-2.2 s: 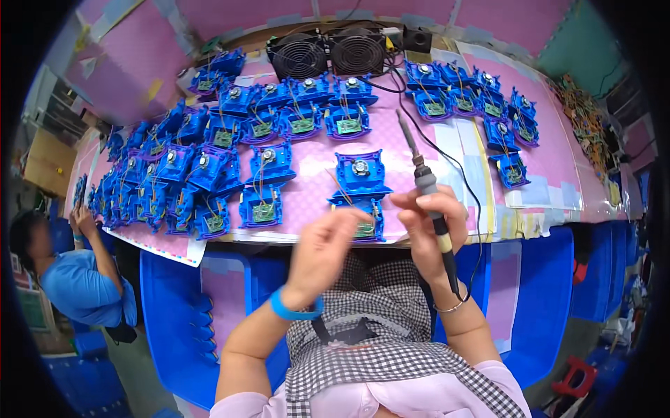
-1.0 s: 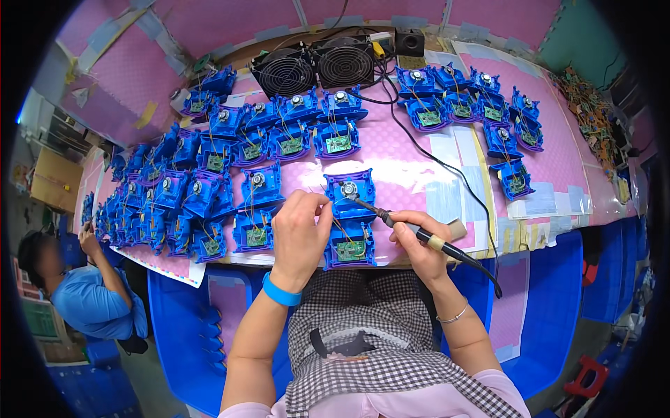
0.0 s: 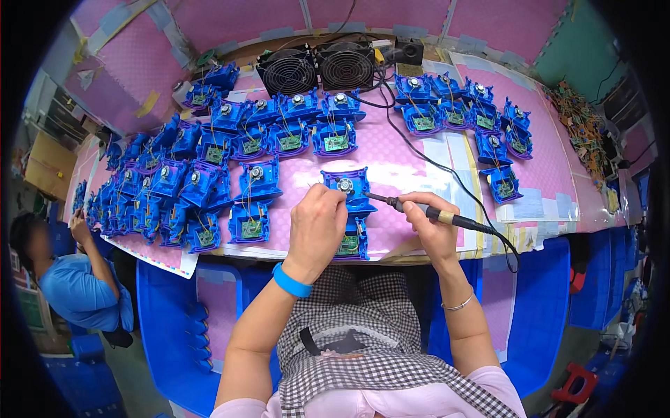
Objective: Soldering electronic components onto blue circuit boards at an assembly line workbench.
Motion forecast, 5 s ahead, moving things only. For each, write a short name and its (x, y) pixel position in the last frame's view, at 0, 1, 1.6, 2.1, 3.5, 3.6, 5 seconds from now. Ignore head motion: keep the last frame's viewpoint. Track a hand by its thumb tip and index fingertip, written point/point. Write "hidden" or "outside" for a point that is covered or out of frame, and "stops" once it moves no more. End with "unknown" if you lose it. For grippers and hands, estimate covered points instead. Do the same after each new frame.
thin solder wire: hidden (310, 193) (333, 191) (337, 203) hidden hidden (313, 196)
left hand: (341, 202)/(342, 197) (317, 192)/(307, 190) (338, 193)/(335, 189) (344, 205)/(345, 198) (345, 203)/(344, 197) (345, 203)/(344, 197) (322, 201)/(322, 199)

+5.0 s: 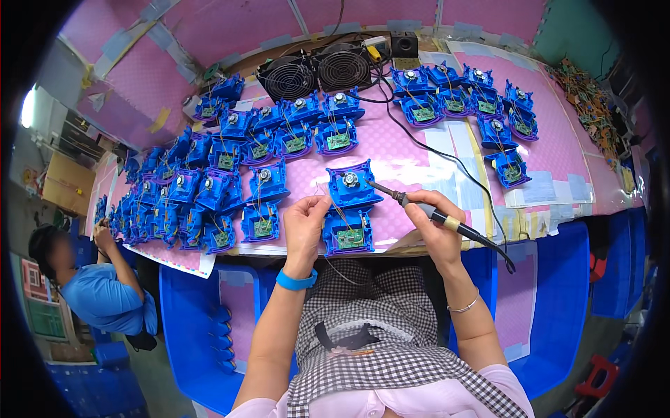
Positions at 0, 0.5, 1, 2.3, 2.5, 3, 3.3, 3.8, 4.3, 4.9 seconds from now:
soldering iron: (430, 211) (424, 211) (422, 211) (433, 206) (440, 205) (441, 209) (379, 219) (329, 243) (206, 226) (392, 226)
blue plastic assembly with speaker and circuit board: (350, 208) (350, 208) (350, 208) (350, 208) (350, 208) (350, 208) (350, 208) (305, 233) (191, 209) (191, 209)
blue plastic assembly with speaker and circuit board: (264, 202) (264, 202) (264, 202) (264, 202) (264, 202) (264, 202) (265, 197) (173, 214) stops
thin solder wire: (319, 194) (310, 199) (326, 194) hidden hidden (315, 193) (270, 245) (221, 304) (196, 337) hidden
left hand: (328, 198)/(329, 197) (326, 204)/(322, 216) (335, 193)/(329, 188) (342, 194)/(340, 189) (342, 195)/(340, 189) (315, 198)/(310, 192) (284, 208)/(271, 192) (182, 218)/(173, 211) (169, 321)/(179, 323) (238, 304)/(230, 306)
right hand: (408, 208)/(409, 198) (403, 207)/(404, 197) (400, 207)/(402, 196) (412, 199)/(415, 190) (419, 197)/(422, 186) (411, 209)/(417, 198) (359, 257)/(373, 224) (319, 277)/(318, 249) (201, 252)/(201, 223) (376, 208)/(375, 207)

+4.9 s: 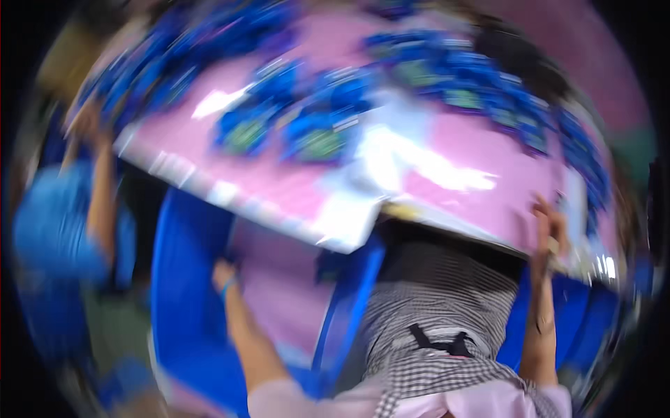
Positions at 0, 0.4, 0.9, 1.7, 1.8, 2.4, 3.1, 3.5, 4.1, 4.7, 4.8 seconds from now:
soldering iron: (551, 235) (567, 231) (559, 203) (551, 211) (555, 220) (549, 224) (578, 237) (552, 237) stops
blue plastic assembly with speaker and circuit board: hidden hidden (425, 173) (511, 180) (520, 186) (523, 199) (518, 205) stops
thin solder wire: hidden hidden hidden hidden hidden hidden (511, 157) (518, 183) (518, 189) stops
left hand: (236, 262)/(224, 262) (369, 175)/(358, 166) (381, 223)/(376, 188) (481, 147)/(480, 142) (490, 144)/(482, 147) (499, 215)/(479, 219) (515, 167)/(515, 163) (515, 189)/(518, 186) stops
right hand: (539, 214)/(538, 213) (554, 213)/(557, 224) (549, 201)/(557, 197) (547, 215)/(549, 205) (547, 227)/(549, 219) (530, 225)/(544, 230) (579, 231)/(572, 216) (548, 229)/(544, 219) (546, 226)/(543, 215) (547, 229)/(547, 217) (549, 229)/(549, 219)

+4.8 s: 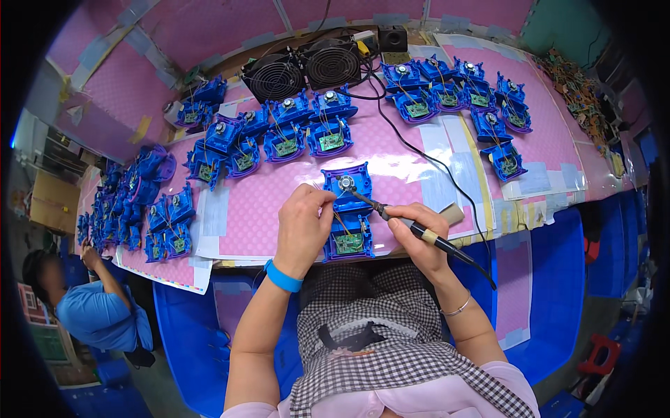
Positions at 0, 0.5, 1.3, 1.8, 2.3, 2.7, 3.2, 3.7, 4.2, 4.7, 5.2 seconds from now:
soldering iron: (409, 225) (421, 209) (418, 208) (423, 203) (424, 205) (420, 205) (422, 206) (420, 210) (420, 211) (419, 210) (426, 210)
thin solder wire: (338, 196) hidden hidden (316, 192) (310, 196) (338, 188) hidden hidden hidden hidden (308, 204)
left hand: (329, 202)/(332, 197) (342, 200)/(341, 188) (342, 197)/(342, 185) (321, 194)/(315, 196) (316, 197)/(314, 198) (339, 192)/(336, 188) (346, 199)/(346, 193) (345, 198)/(345, 193) (346, 198)/(346, 193) (348, 199)/(347, 193) (317, 197)/(306, 187)
right hand: (394, 221)/(392, 208) (403, 203)/(400, 197) (400, 204)/(397, 197) (406, 200)/(401, 193) (407, 200)/(403, 192) (402, 202)/(399, 196) (403, 203)/(400, 195) (402, 206)/(399, 199) (402, 208)/(398, 200) (403, 207)/(399, 199) (405, 204)/(403, 196)

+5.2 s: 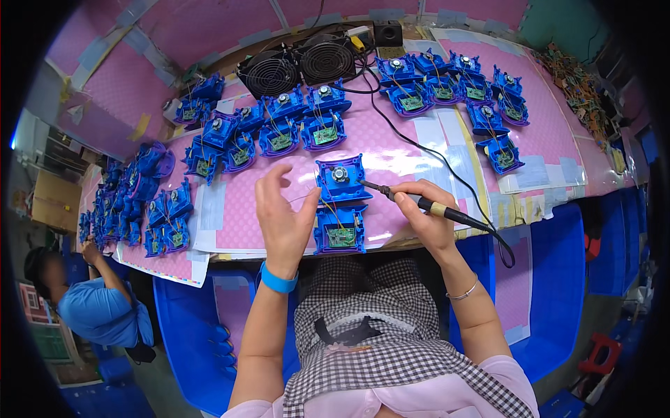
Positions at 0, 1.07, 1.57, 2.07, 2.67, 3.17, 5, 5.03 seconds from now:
thin solder wire: (300, 198) hidden (305, 186) (319, 186) hidden hidden hidden hidden
left hand: (309, 190)/(298, 180) (337, 186)/(335, 178) (316, 184)/(308, 174) (327, 183)/(323, 179) (343, 191)/(341, 185) stops

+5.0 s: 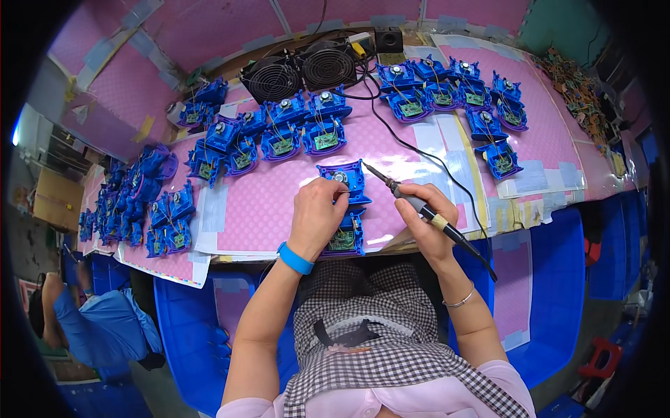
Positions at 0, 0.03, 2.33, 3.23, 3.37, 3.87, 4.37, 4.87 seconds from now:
soldering iron: (420, 206) (419, 206) (403, 208) (412, 204) (418, 205) (438, 194) (423, 191) (429, 199)
blue plastic assembly with speaker and circuit board: (342, 208) (342, 208) (342, 208) (342, 208) (342, 208) (342, 208) (324, 203) (180, 162)
left hand: (345, 195)/(342, 189) (345, 195)/(342, 188) (337, 194)/(336, 190) (337, 194)/(334, 189) (337, 193)/(334, 189) (329, 192)/(329, 189) (328, 213)/(322, 212) (178, 162)/(180, 162)
right hand: (399, 202)/(403, 190) (399, 202)/(402, 190) (382, 206)/(383, 194) (391, 200)/(391, 190) (398, 201)/(398, 191) (418, 185)/(418, 175) (410, 179)/(405, 173) (415, 184)/(410, 179)

